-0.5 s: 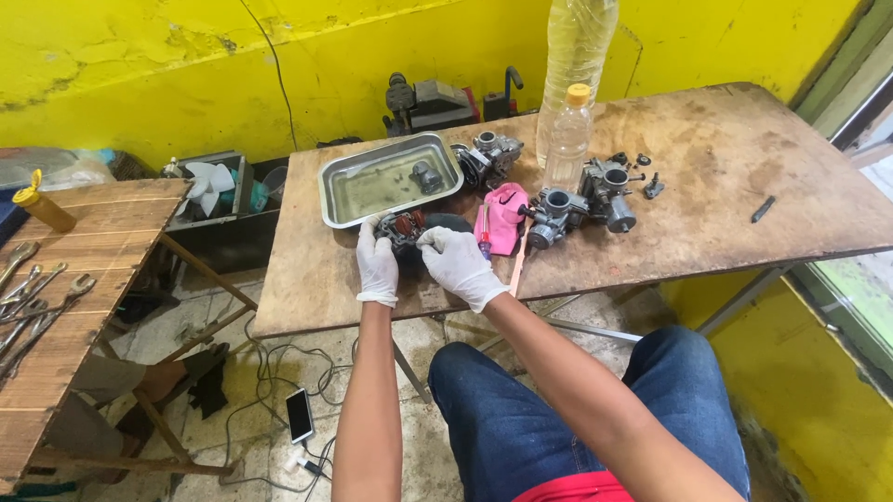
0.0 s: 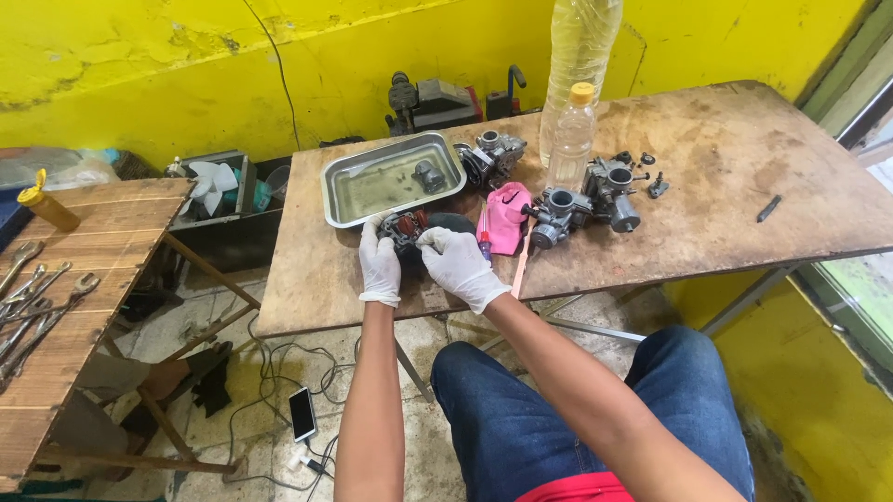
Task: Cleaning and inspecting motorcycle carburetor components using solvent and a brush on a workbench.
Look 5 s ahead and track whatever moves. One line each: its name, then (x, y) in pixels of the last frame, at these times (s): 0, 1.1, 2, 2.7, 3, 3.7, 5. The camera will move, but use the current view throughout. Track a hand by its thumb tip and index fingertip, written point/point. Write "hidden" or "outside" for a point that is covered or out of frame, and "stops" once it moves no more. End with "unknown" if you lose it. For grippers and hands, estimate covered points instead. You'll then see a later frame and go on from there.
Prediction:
right hand: (422, 246)/(418, 243) (420, 245)/(415, 243) (419, 244)/(416, 241) (422, 244)/(419, 244) (424, 245)/(421, 243) (439, 238)/(433, 233) (433, 240)/(429, 235)

